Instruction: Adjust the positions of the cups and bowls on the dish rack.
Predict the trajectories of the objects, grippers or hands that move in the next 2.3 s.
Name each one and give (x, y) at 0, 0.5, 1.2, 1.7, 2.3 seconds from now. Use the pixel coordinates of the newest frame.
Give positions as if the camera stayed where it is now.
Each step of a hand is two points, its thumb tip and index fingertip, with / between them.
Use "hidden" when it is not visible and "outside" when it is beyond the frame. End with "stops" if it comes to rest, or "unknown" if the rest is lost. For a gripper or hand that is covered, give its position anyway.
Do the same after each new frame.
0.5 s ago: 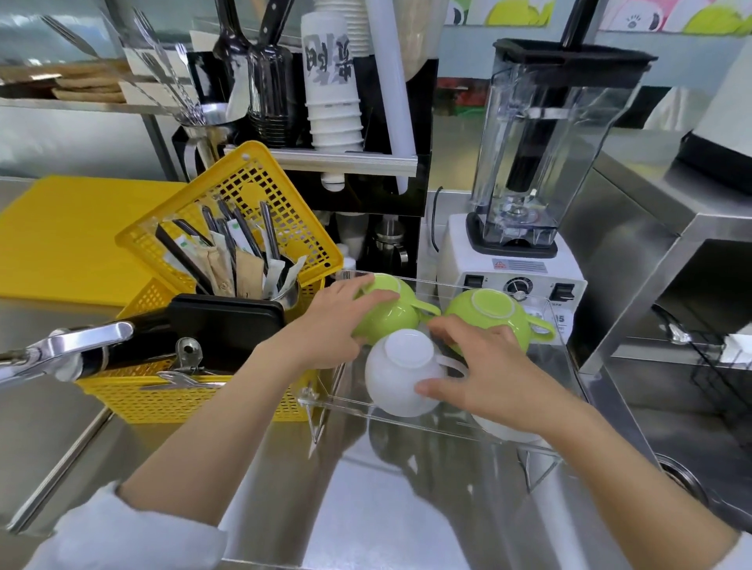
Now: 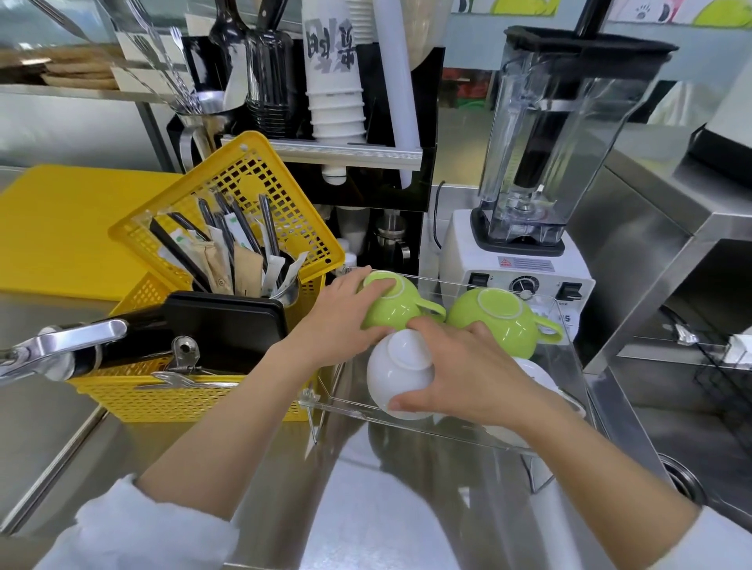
plain white cup: (403, 373) (401, 376) (389, 373) (377, 373) (375, 367)
left hand: (393, 324)/(391, 274) (393, 324)/(389, 274) (359, 297)/(368, 284) (377, 315)/(374, 316) (532, 418)/(512, 353)
right hand: (386, 402)/(409, 337) (384, 404)/(403, 342) (369, 406)/(387, 322) (366, 384)/(387, 303) (518, 416)/(519, 360)

